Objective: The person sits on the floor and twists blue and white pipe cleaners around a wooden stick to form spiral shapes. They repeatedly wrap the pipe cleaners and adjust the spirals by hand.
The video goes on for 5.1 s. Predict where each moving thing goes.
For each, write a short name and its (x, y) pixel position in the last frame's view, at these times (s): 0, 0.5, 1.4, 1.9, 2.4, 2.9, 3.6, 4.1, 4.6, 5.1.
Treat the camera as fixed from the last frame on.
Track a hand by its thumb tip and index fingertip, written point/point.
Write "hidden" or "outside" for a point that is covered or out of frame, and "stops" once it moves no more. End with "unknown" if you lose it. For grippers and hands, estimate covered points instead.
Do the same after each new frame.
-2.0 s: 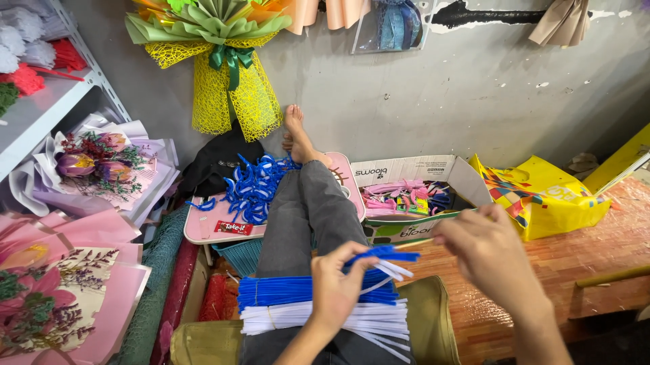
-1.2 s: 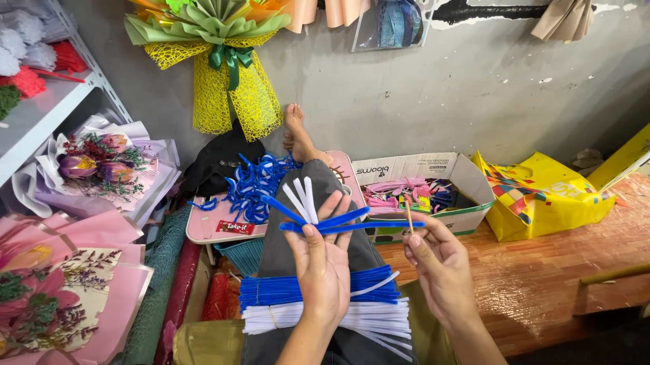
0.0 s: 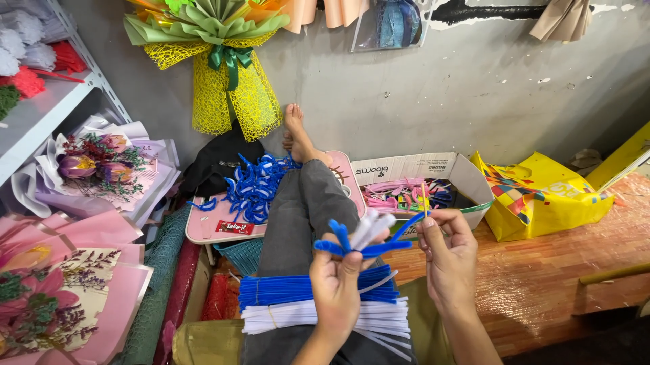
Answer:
bunch of blue and white pipe cleaners: (355, 243) (398, 220) (351, 256) (388, 235) (330, 228) (331, 224) (349, 249) (340, 237) (333, 228) (336, 230)
thin wooden stick: (425, 203) (379, 260) (431, 210) (417, 217) (403, 224) (360, 291) (397, 217) (389, 223) (360, 268) (385, 225)
left hand: (358, 250)/(359, 231) (381, 229)/(391, 219) (353, 259)/(359, 249) (380, 246)/(374, 243) (326, 234)/(329, 233) (332, 233)/(333, 229) (351, 253)/(359, 245) (334, 243)/(344, 236) (331, 234)/(338, 237) (337, 239)/(339, 250)
right hand: (427, 220)/(430, 218) (376, 285)/(387, 291) (434, 218)/(428, 229) (367, 284)/(368, 274) (409, 244)/(405, 252) (374, 295)/(374, 299) (402, 227)/(402, 234) (397, 235)/(399, 244) (375, 275)/(377, 280) (393, 236)/(391, 243)

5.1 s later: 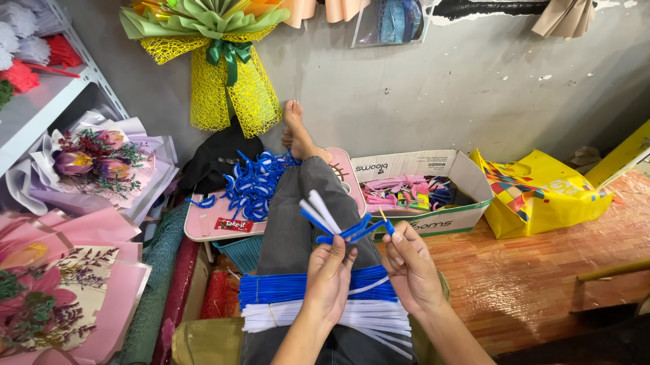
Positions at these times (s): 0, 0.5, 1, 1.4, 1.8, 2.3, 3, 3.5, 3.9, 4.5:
bunch of blue and white pipe cleaners: (337, 228) (333, 222) (356, 229) (355, 231) (359, 242) (349, 230) (348, 226) (354, 230) (352, 251) (349, 233)
thin wooden stick: (387, 223) (348, 272) (365, 253) (376, 249) (404, 255) (360, 261) (369, 254) (373, 255) (377, 249) (372, 255)
left hand: (338, 237)/(340, 248) (340, 229)/(345, 230) (361, 233)/(355, 239) (356, 238)/(364, 241) (365, 244)/(357, 253) (352, 235)/(352, 240) (353, 231)/(351, 238) (353, 236)/(358, 239) (360, 247)/(363, 237) (354, 239)/(353, 247)
right hand: (395, 234)/(393, 242) (358, 277)/(365, 283) (367, 257)/(373, 264) (386, 257)/(389, 262) (391, 246)/(394, 255) (372, 266)/(372, 267) (376, 257)/(384, 266) (380, 257)/(382, 264) (379, 255)/(382, 259) (389, 259)/(386, 265)

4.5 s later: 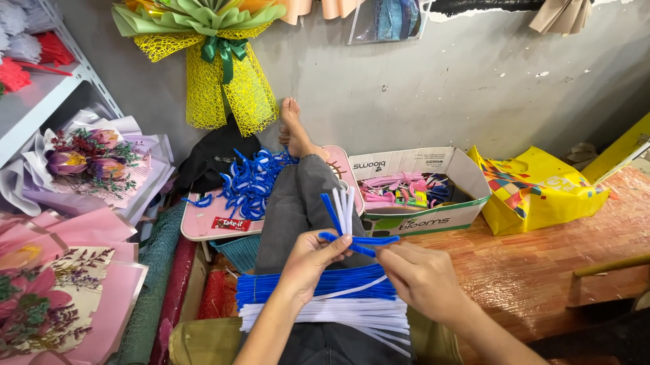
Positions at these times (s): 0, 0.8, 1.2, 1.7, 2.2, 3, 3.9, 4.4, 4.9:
bunch of blue and white pipe cleaners: (346, 231) (362, 249) (353, 241) (330, 234) (310, 232) (325, 239) (316, 238) (291, 230) (324, 242)
thin wooden stick: (369, 252) (384, 267) (386, 251) (387, 240) (353, 287) (367, 298) stops
left hand: (351, 237)/(350, 245) (369, 255)/(371, 261) (358, 246)/(368, 248) (336, 244)/(341, 244) (319, 239)/(323, 233) (332, 242)/(333, 242) (324, 243)/(325, 248) (291, 231)/(301, 237) (329, 246)/(335, 259)
right hand: (386, 257)/(384, 262) (390, 265)/(394, 269) (389, 249)/(387, 249) (401, 234)/(405, 238) (361, 299)/(372, 299) (358, 246)/(359, 245) (401, 228)/(400, 231) (367, 246)/(368, 253) (413, 222)/(410, 230)

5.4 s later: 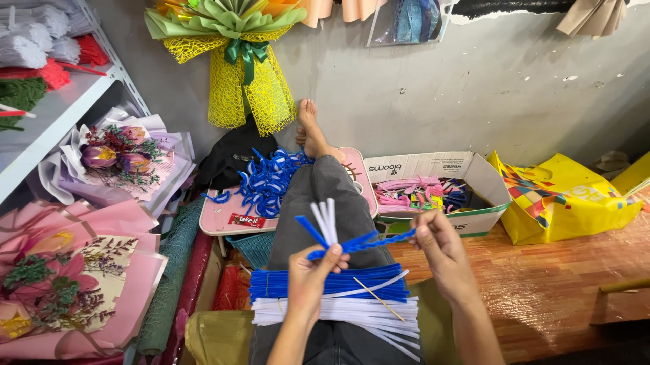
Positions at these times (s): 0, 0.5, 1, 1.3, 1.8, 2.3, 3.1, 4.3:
bunch of blue and white pipe cleaners: (335, 241) (354, 247) (374, 275) (374, 275) (387, 287) (402, 296) (402, 297) (371, 261)
left hand: (340, 248)/(344, 249) (356, 256)/(350, 268) (384, 282)/(370, 284) (371, 277)/(366, 279) (383, 285)/(374, 293) (399, 295)/(397, 303) (401, 296)/(394, 307) (371, 265)/(368, 267)
right hand: (419, 230)/(417, 234) (414, 270)/(408, 266) (392, 274)/(389, 273) (397, 272)/(400, 282) (417, 252)/(413, 259) (489, 233)/(484, 240) (474, 226)/(472, 232) (374, 263)/(342, 240)

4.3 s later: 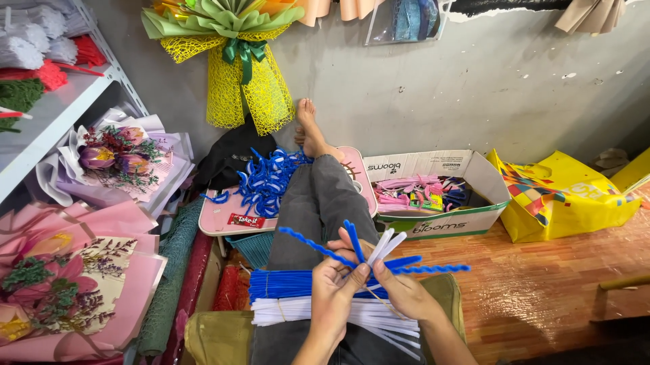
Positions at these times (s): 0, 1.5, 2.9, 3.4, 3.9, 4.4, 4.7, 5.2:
bunch of blue and white pipe cleaners: (370, 260) (384, 269) (380, 280) (391, 262) (400, 257) (388, 264) (370, 258) (366, 255)
left hand: (369, 263)/(367, 266) (384, 275)/(383, 272) (377, 288)/(382, 278) (379, 265)/(380, 284) (389, 274)/(383, 282) (383, 275)/(383, 284) (371, 266)/(373, 274) (366, 263)/(364, 273)
right hand: (372, 261)/(340, 239) (385, 270)/(353, 235) (369, 290)/(338, 272) (381, 261)/(349, 230) (382, 255)/(347, 243) (391, 272)/(351, 233) (388, 260)/(368, 277) (385, 238)/(389, 238)

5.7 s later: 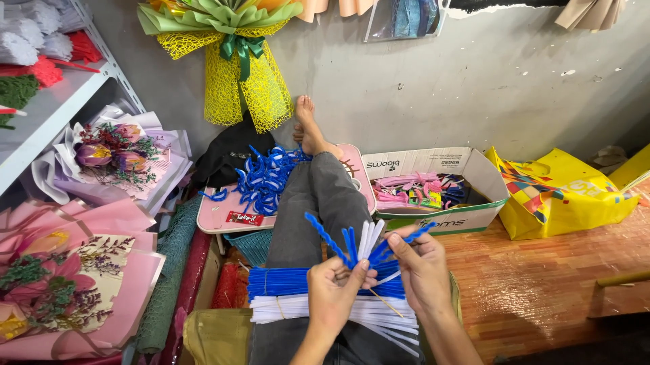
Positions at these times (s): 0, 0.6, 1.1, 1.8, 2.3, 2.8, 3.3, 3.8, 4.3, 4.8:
bunch of blue and white pipe cleaners: (364, 251) (362, 247) (377, 267) (400, 263) (399, 266) (396, 267) (383, 274) (381, 284) (386, 286) (387, 276)
left hand: (368, 262)/(359, 281) (367, 257)/(372, 264) (390, 295)/(394, 305) (393, 283)/(390, 287) (386, 263)/(393, 266) (383, 276)/(392, 278) (366, 258)/(381, 260) (376, 265)/(376, 294) (380, 270)/(381, 303) (385, 278)/(388, 265)
right hand: (392, 238)/(394, 235) (387, 249)/(378, 222) (378, 282)/(366, 300) (385, 257)/(352, 243) (386, 256)/(349, 246) (381, 261)/(347, 262) (394, 258)/(360, 253) (393, 268)/(355, 250) (395, 264)/(354, 242) (394, 257)/(349, 245)

